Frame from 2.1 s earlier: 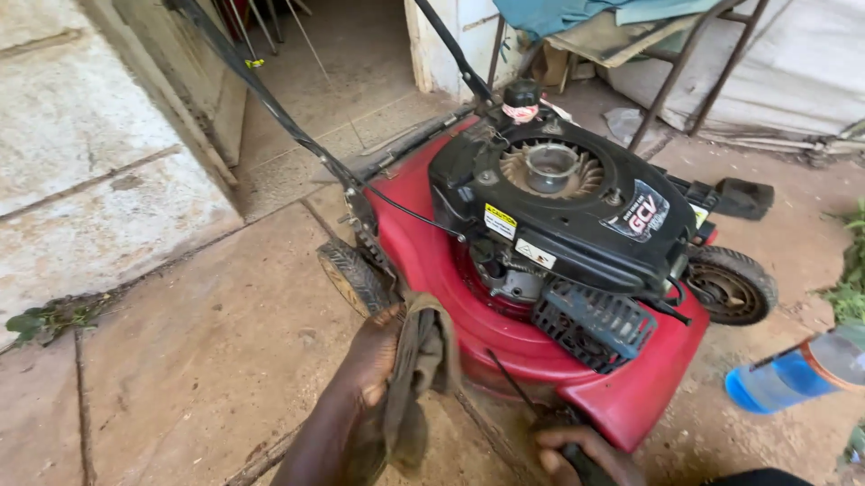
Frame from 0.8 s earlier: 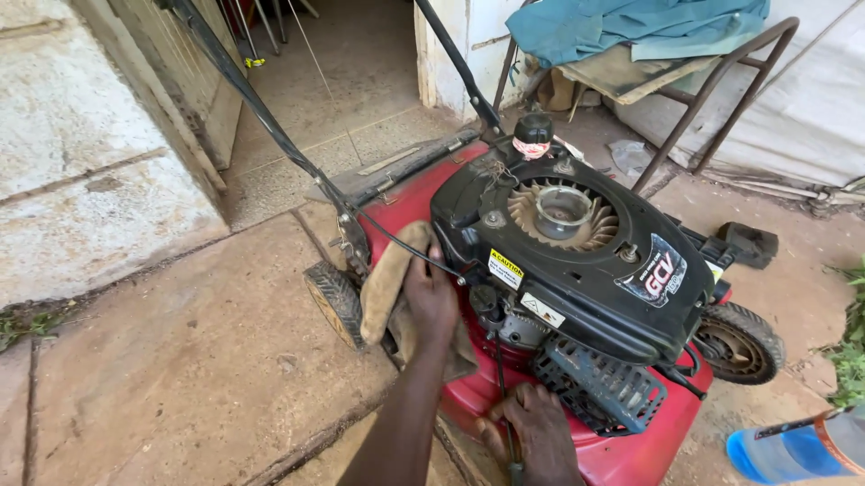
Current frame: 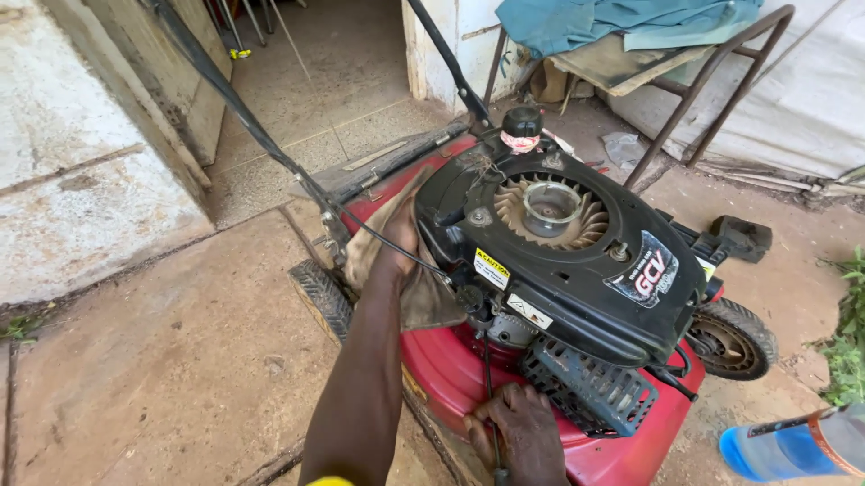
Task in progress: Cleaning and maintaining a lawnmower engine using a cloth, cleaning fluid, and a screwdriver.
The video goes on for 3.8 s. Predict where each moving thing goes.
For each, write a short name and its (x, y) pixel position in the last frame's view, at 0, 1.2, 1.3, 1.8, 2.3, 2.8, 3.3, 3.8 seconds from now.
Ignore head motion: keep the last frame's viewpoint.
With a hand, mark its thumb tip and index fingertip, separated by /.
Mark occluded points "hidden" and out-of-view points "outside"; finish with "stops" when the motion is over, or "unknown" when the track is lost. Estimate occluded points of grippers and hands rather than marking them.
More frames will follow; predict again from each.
dirty tan cloth: (399, 257) (418, 296) (415, 295) (423, 301) (385, 266) (416, 287) (380, 268) (381, 243)
left hand: (411, 194)/(425, 186) (429, 257)/(412, 220) (428, 263)/(411, 222) (432, 255)/(413, 214) (441, 251)/(402, 223) (422, 302)/(416, 261) (452, 255)/(394, 219) (433, 235)/(402, 216)

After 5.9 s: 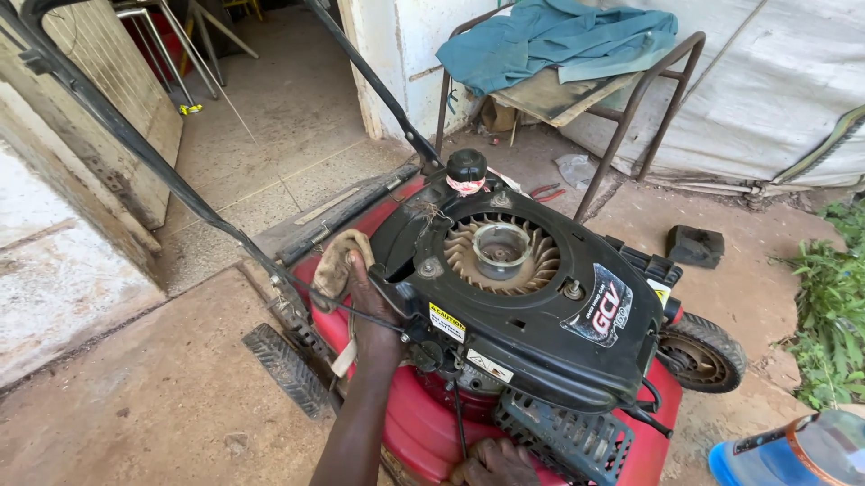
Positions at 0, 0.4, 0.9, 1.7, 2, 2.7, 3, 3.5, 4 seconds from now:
dirty tan cloth: (338, 270) (338, 269) (340, 263) (345, 269) (342, 277) (380, 347) (386, 350) (360, 394) (323, 240)
dark-handled screwdriver: hidden (461, 436) (463, 436) (461, 438) (464, 443) (469, 481) (469, 483) (469, 484) (462, 441)
left hand: (372, 262)/(361, 243) (406, 282)/(357, 247) (409, 282)/(371, 248) (406, 286)/(363, 242) (403, 315)/(371, 271) (367, 357)/(353, 321) (340, 334)/(365, 325) (310, 367)/(327, 358) (387, 191)/(378, 192)

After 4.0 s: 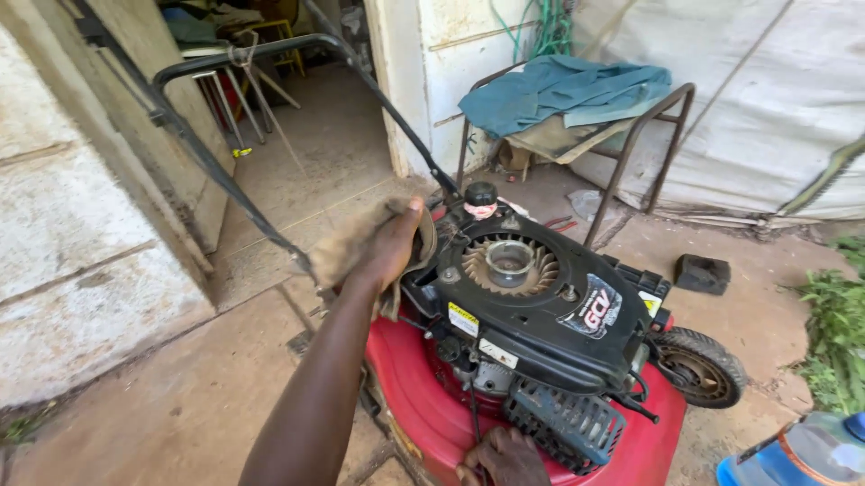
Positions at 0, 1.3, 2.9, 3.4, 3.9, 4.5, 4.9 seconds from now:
dirty tan cloth: (362, 247) (426, 224) (372, 289) (415, 242) (487, 222) (484, 248) (480, 247)
dark-handled screwdriver: (478, 439) (472, 438) hidden (470, 424) (522, 345) (609, 212) (602, 189)
left hand: (416, 206)/(407, 210) (422, 215)/(420, 223) (412, 221)/(416, 240) (448, 201)/(437, 188) (526, 173)/(543, 149) (511, 202)/(523, 199) (506, 216)/(509, 212)

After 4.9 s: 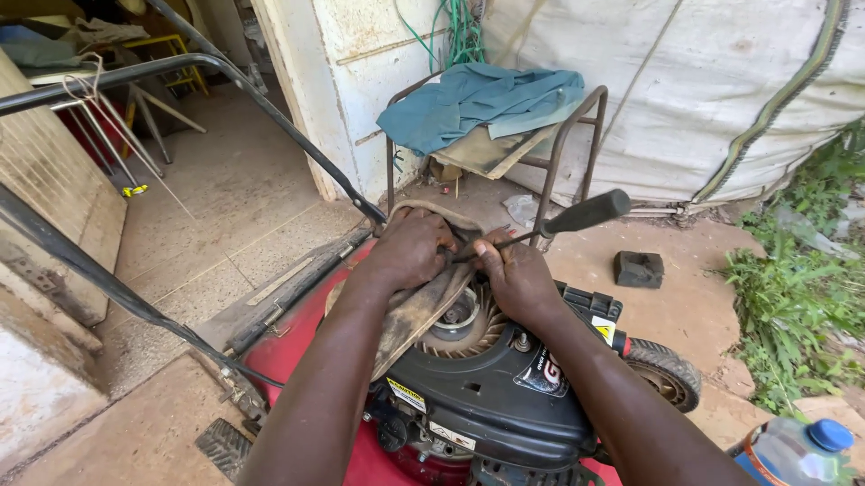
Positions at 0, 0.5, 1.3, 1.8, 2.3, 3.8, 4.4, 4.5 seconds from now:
dirty tan cloth: (419, 300) (421, 300) (407, 305) (395, 307) (398, 310) (420, 298) (433, 270) (437, 281)
dark-handled screwdriver: (543, 229) (533, 250) (548, 254) (549, 253) (550, 255) (573, 226) outside outside
left hand: (443, 262)/(446, 255) (441, 264)/(442, 254) (448, 259)/(452, 247) (452, 254)/(443, 254) (445, 254)/(431, 255) (439, 276)/(434, 264) (415, 231)/(413, 218) (417, 259)/(408, 234)
right hand: (481, 244)/(476, 256) (480, 258)/(473, 259) (502, 244)/(497, 244) (503, 243)/(494, 249) (501, 246)/(497, 254) (505, 238)/(493, 252) outside outside

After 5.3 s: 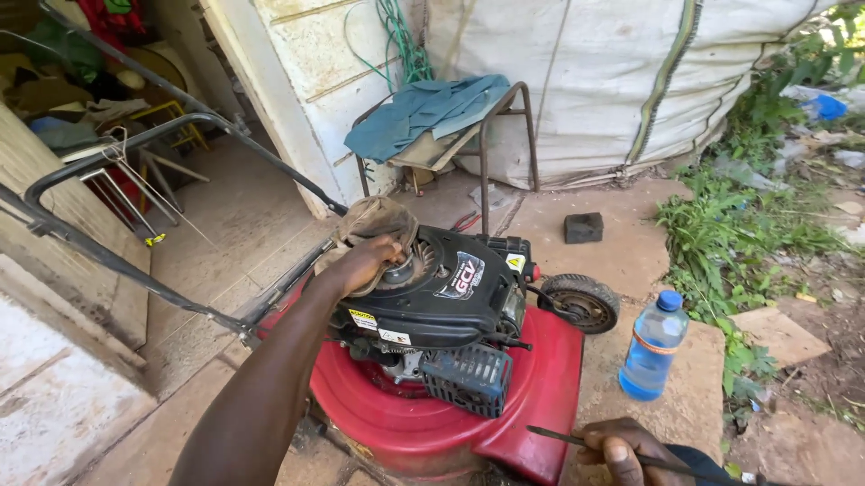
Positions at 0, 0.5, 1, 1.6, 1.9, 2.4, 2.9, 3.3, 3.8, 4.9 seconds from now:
dirty tan cloth: (372, 227) (369, 231) (384, 228) (367, 221) (437, 256) (437, 263) (382, 253) (342, 246) (291, 238) (445, 356)
dark-handled screwdriver: (642, 460) (662, 477) outside (754, 474) (749, 478) (738, 480) (721, 467) (724, 475) (720, 470) (639, 455)
left hand: (399, 246)/(401, 258) (414, 267)/(406, 255) (418, 277)/(414, 249) (346, 194)/(343, 151) (426, 253)/(411, 239) (442, 259)/(427, 249) (367, 226)/(366, 226) (424, 261)/(397, 248) (273, 206)/(272, 198) (468, 363)/(466, 348)
right hand: (617, 444)/(597, 443) (636, 457)/(617, 457) (685, 460)/(660, 458) (693, 444)/(663, 444) (691, 445)/(663, 446) (678, 449)/(652, 449) (674, 443)/(652, 446) (659, 454)/(638, 455) (668, 450)/(642, 452) (625, 449)/(605, 443)

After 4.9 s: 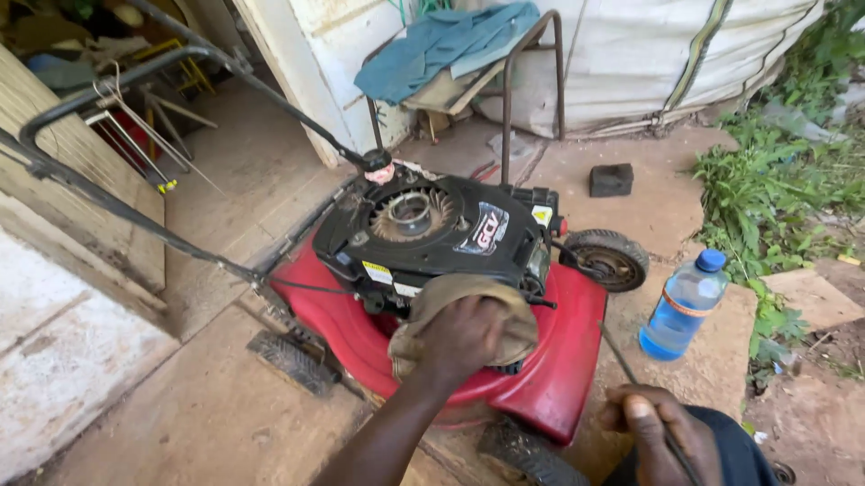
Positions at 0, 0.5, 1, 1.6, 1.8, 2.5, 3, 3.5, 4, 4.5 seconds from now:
dirty tan cloth: (459, 308) (481, 429) (484, 418) (593, 432) (580, 405) (452, 326) (454, 322) (450, 319) stops
dark-handled screwdriver: (655, 412) (638, 450) (634, 475) outside (686, 469) (531, 302) (527, 320) (529, 317) (552, 310) (529, 337)
left hand: (483, 315)/(482, 301) (515, 469)/(510, 467) (569, 467)/(584, 422) (549, 422)/(535, 380) (530, 407)/(537, 388) (401, 255)/(408, 252) (404, 260)/(411, 254) (403, 261)/(409, 253) stops
right hand: (642, 405)/(620, 399) (606, 431)/(594, 421) (593, 439)/(587, 414) (607, 424)/(611, 404) (623, 403)/(609, 386) (530, 315)/(535, 322) (532, 302)/(541, 322) (538, 298)/(531, 321) (536, 302)/(530, 333) (535, 312)/(544, 327)

